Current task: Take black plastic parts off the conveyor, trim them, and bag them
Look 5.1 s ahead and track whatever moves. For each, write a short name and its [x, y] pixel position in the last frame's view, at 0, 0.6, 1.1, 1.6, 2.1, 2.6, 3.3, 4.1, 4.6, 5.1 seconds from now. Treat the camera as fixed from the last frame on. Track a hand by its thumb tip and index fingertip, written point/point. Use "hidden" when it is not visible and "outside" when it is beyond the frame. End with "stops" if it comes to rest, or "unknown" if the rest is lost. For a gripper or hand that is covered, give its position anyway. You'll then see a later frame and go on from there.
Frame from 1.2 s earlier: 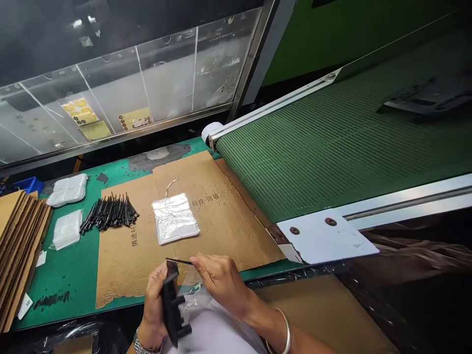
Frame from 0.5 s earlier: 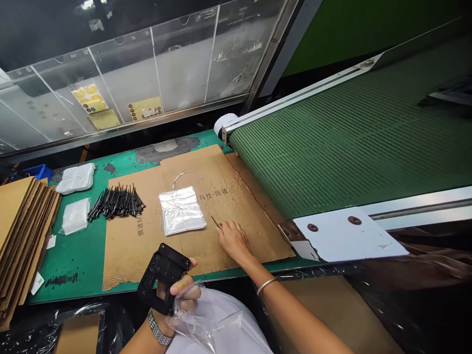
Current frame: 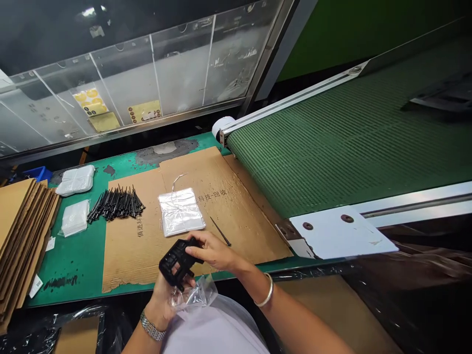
black plastic housing: [178, 262] [190, 249] [195, 250] stops
clear plastic bag: [195, 294] [161, 266] [171, 267] [176, 259] [186, 253] [188, 255] [197, 254] [196, 251] [183, 253] [184, 249]
left hand: [177, 257]/[184, 269] [136, 255]/[139, 250] [152, 251]/[150, 242] [170, 253]/[163, 241] [164, 251]/[165, 256] [163, 250]/[164, 248] [179, 253]/[172, 271] [188, 261]/[187, 271] [177, 251]/[174, 251] [179, 251]/[172, 254]
right hand: [185, 247]/[184, 248] [193, 263]/[188, 263] [186, 250]/[184, 262] [196, 247]/[201, 256] [209, 236]/[215, 248] [211, 231]/[216, 245] [180, 267]/[180, 258] [183, 272]/[199, 276] [188, 250]/[190, 253] [190, 239]/[192, 249]

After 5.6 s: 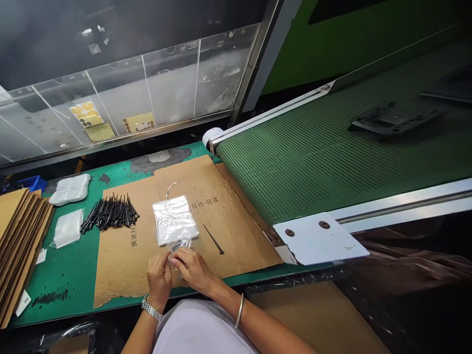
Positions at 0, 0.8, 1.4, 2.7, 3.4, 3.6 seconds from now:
black plastic housing: [180, 269] [178, 281] [167, 259] [164, 252] [153, 255] [160, 256]
clear plastic bag: [177, 249] [167, 249] [163, 247] [175, 251] [166, 262] [168, 265]
left hand: [168, 261]/[169, 255] [161, 257]/[162, 255] [170, 260]/[174, 259] [206, 295]/[213, 283] [151, 247]/[151, 246] [157, 250]/[156, 245]
right hand: [175, 257]/[175, 263] [191, 272]/[191, 277] [178, 261]/[179, 257] unknown

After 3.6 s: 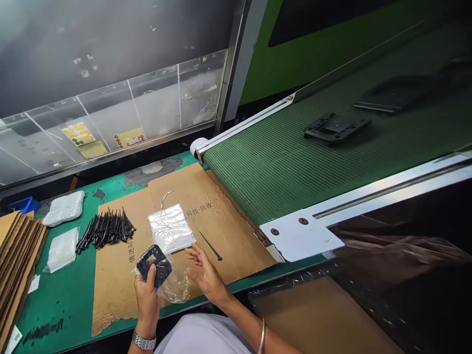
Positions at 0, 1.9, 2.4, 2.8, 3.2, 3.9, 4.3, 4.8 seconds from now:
black plastic housing: [154, 267] outside hidden hidden hidden hidden hidden hidden
black plastic housing: [336, 129] [336, 129] [336, 128] [232, 196] [167, 273] [169, 273] [170, 278] [168, 289]
thin black trimming tool: [210, 246] [210, 246] [210, 246] [210, 246] [210, 246] [186, 256] [184, 298] [185, 272]
clear plastic bag: [165, 277] outside hidden hidden hidden hidden hidden hidden
right hand: [186, 273]/[187, 249] outside [370, 119]/[371, 109] [243, 208]/[248, 206] [196, 260]/[193, 256] [194, 259]/[193, 274] [185, 292]/[189, 309] [184, 272]/[191, 288]

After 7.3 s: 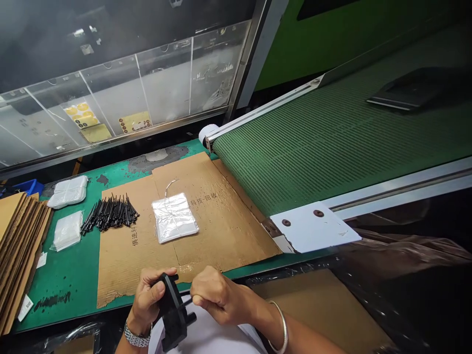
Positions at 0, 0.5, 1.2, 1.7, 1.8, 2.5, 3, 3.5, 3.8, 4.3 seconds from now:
black plastic housing: [173, 313] [179, 288] [174, 286] [166, 283] [169, 284] [172, 312] [159, 281] [181, 273] [189, 245] [189, 263]
thin black trimming tool: [187, 301] [194, 271] [173, 260] [179, 312] [188, 278] [181, 256] [219, 237] [223, 239] stops
left hand: [163, 283]/[169, 271] [163, 258]/[164, 240] [171, 261]/[171, 249] [162, 261]/[162, 247] [164, 264]/[162, 246] [169, 278]/[183, 262] [170, 272]/[177, 258] [179, 263]/[188, 262] [167, 261]/[174, 262] [168, 266]/[169, 262]
right hand: [197, 304]/[211, 314] [184, 278]/[188, 284] [184, 258]/[188, 272] [196, 302]/[202, 311] [197, 280]/[203, 296] [191, 251]/[193, 268] [225, 242]/[222, 246] [188, 254]/[187, 260] [191, 256]/[189, 264] [169, 235]/[170, 235]

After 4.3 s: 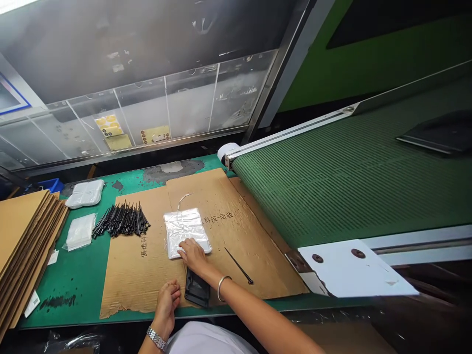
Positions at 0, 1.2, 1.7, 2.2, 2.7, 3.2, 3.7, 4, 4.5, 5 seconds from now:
black plastic housing: [198, 287] [198, 287] [198, 287] [198, 287] [198, 287] [198, 287] [198, 287] [203, 286] [228, 268] [228, 279]
clear plastic bag: [186, 232] [183, 232] [187, 267] [186, 291] [210, 268] [197, 274] [192, 270] [175, 267] [181, 268] [185, 270]
left hand: [176, 285]/[177, 281] [177, 257]/[181, 244] [181, 265]/[180, 255] [174, 266]/[178, 269] [203, 284]/[201, 291] [183, 267]/[181, 269] [186, 273]/[188, 261] [162, 265]/[166, 259] [167, 274]/[171, 273] [172, 273]/[175, 278]
right hand: [180, 251]/[181, 251] [175, 226]/[174, 228] [177, 251]/[181, 256] [198, 276]/[207, 284] [195, 296]/[206, 298] [208, 262]/[213, 266] [192, 275]/[193, 280] [206, 279]/[209, 277] [223, 275]/[222, 289] [223, 290]/[221, 302]

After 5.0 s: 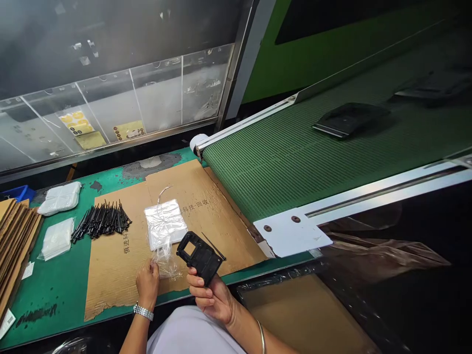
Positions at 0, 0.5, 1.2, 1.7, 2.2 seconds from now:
black plastic housing: [200, 258] [177, 271] [166, 257] [164, 253] [141, 257]
clear plastic bag: [165, 258] [163, 252] [166, 257] [175, 263] [154, 262]
left hand: [153, 262]/[157, 266] [157, 269]/[161, 261] [179, 268]/[186, 271] [157, 259]/[148, 243] [140, 255]/[139, 253]
right hand: [194, 267]/[193, 279] [177, 267]/[180, 270] [178, 260]/[178, 254] [176, 254]/[177, 253] [178, 273]/[182, 283]

